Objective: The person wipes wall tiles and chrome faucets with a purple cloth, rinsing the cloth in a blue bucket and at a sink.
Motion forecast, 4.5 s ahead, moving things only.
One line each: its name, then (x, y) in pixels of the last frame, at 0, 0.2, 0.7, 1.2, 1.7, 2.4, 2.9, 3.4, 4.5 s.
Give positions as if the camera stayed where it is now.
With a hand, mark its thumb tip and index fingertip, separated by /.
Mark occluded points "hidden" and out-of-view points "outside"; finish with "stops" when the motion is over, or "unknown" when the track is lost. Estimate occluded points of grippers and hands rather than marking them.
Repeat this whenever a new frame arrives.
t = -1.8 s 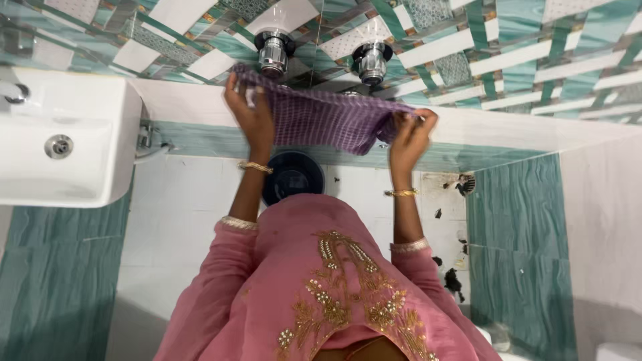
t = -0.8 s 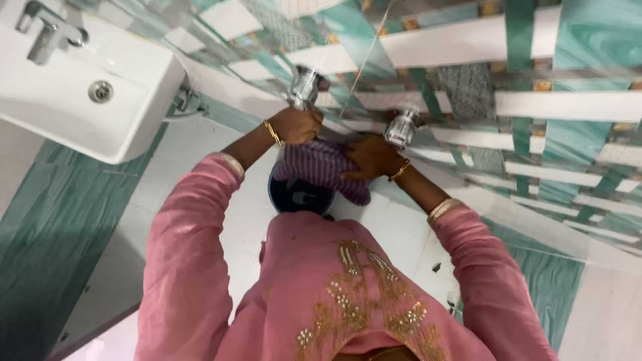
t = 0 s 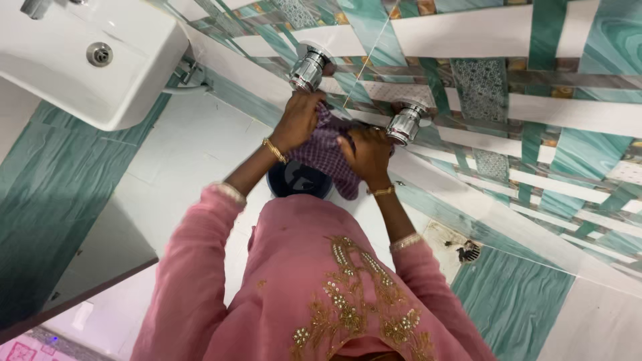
purple checked cloth: (324, 148) (334, 144) (335, 160) (328, 147) (326, 158) (326, 153) (327, 155) (327, 151) (317, 156)
left hand: (315, 117)/(324, 100) (306, 117)/(314, 92) (323, 116)/(319, 96) (310, 116)/(313, 96) (310, 111)/(313, 106) (314, 118)/(308, 113) (315, 114)/(307, 100) (308, 121)/(310, 102) (293, 132)/(302, 125)
right hand: (338, 141)/(350, 137) (328, 174)/(344, 153) (329, 160)/(355, 151) (335, 166)/(343, 154) (338, 147)/(343, 143) (346, 152)/(354, 144) (351, 146)/(351, 142) (340, 169)/(345, 160) (337, 163)/(339, 164)

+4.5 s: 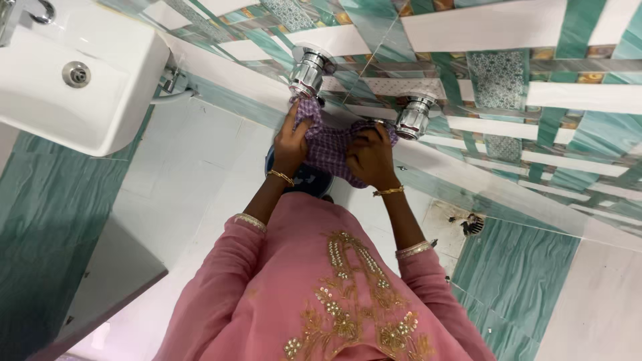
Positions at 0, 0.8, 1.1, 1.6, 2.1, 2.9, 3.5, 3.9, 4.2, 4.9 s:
purple checked cloth: (328, 150) (328, 150) (328, 159) (332, 155) (332, 157) (337, 156) (340, 147) (340, 148) (340, 148) (340, 141)
left hand: (301, 128)/(309, 120) (279, 140)/(283, 142) (280, 158)/(281, 152) (305, 131)/(303, 117) (306, 153)/(293, 131) (320, 153)/(307, 117) (326, 152)/(309, 132) (325, 157)/(312, 118) (328, 146)/(310, 105) (301, 111)/(289, 99)
right hand: (350, 156)/(352, 157) (360, 139)/(361, 133) (362, 167)/(369, 145) (349, 167)/(367, 140) (342, 183)/(365, 156) (336, 189)/(367, 158) (344, 164)/(379, 127) (343, 175)/(375, 146) (343, 173)/(375, 141) (384, 145)/(387, 138)

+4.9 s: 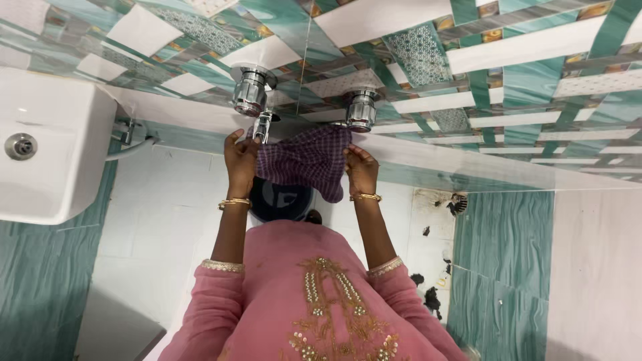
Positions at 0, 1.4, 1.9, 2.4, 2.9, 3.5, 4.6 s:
purple checked cloth: (304, 160) (303, 181) (301, 182) (311, 230) (384, 145) (344, 156) (356, 121)
left hand: (257, 140)/(243, 131) (260, 155)/(259, 155) (263, 153)/(272, 149) (267, 207)/(269, 212) (313, 98)/(304, 88) (302, 149)/(312, 140) (319, 99)/(313, 88)
right hand: (348, 154)/(350, 146) (339, 169)/(349, 165) (341, 171)/(335, 171) (358, 228)/(355, 224) (443, 135)/(492, 125) (396, 176)/(399, 164) (407, 111)/(431, 105)

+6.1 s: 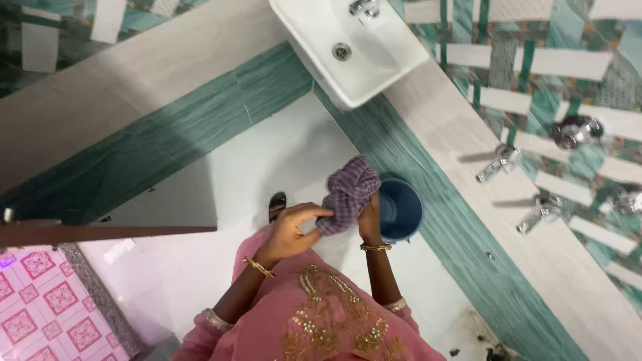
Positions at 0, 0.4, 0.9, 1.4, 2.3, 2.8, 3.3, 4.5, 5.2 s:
purple checked cloth: (349, 193) (361, 148) (380, 93) outside outside outside outside (413, 9) (395, 25)
left hand: (320, 230)/(331, 211) (308, 185)/(312, 143) (289, 112)/(301, 65) (342, 67)/(363, 23) (408, 15)/outside (404, 28)/outside (408, 16)/outside (393, 41)/outside (396, 26)/(398, 26)
right hand: (356, 198)/(366, 181) (376, 154)/(381, 135) (391, 80)/(397, 64) outside outside outside/(423, 2) outside outside (431, 3)/(424, 4)

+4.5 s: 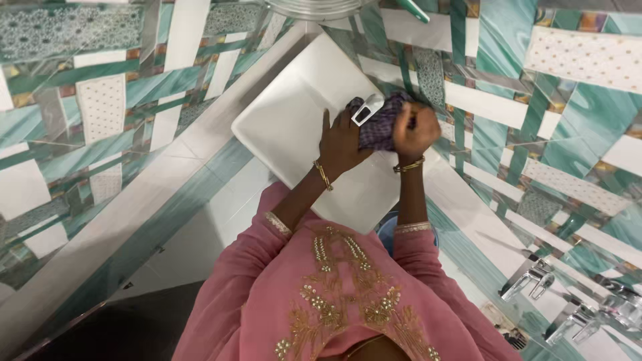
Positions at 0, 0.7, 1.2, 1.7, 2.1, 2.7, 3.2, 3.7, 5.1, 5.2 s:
purple checked cloth: (381, 124) (364, 127) (370, 128) (322, 178) (328, 194) (391, 215) (329, 242) (395, 218) (431, 229) (445, 215)
left hand: (371, 150)/(358, 111) (367, 132)/(367, 126) (356, 128)/(349, 108) (316, 191)/(310, 162) (320, 228)/(323, 190) (345, 222)/(348, 194) (318, 239)/(312, 238) (360, 279)/(365, 248) (377, 153)/(371, 142) (425, 137)/(419, 119)
right hand: (407, 104)/(408, 110) (392, 97)/(386, 99) (388, 116)/(381, 124) (322, 197)/(337, 175) (327, 242)/(340, 177) (417, 223)/(443, 208) (353, 245)/(357, 240) (394, 239)/(406, 222) (458, 259)/(476, 251) (464, 241)/(482, 232)

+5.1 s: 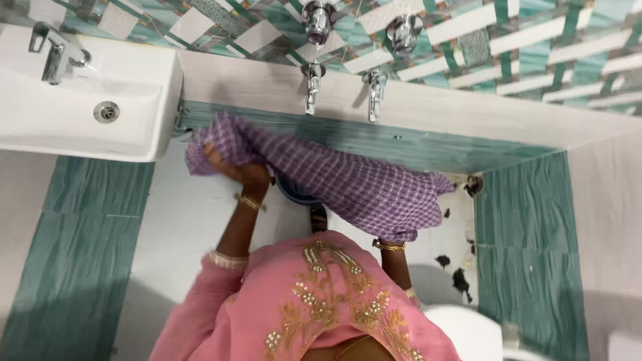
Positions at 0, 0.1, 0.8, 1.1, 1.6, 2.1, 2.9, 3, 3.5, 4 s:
purple checked cloth: (331, 178) (338, 159) (381, 83) (369, 77) (353, 77) (358, 67) (389, 154) (398, 161) (384, 169) (388, 166)
left hand: (234, 134)/(225, 125) (274, 95)/(260, 78) (286, 71)/(311, 54) (304, 72)/(311, 54) (301, 61)/(282, 47) (304, 46)/(287, 41) (316, 70)/(327, 69) (317, 65)/(316, 66) (322, 65)/(319, 61) (333, 75)/(306, 72)
right hand: (372, 190)/(385, 174) (369, 172)/(382, 156) (408, 95)/(413, 67) (378, 75)/(374, 50) (368, 67)/(381, 41) (378, 82)/(395, 60) (393, 137)/(414, 121) (400, 142)/(422, 127) (394, 152)/(419, 139) (387, 151)/(414, 138)

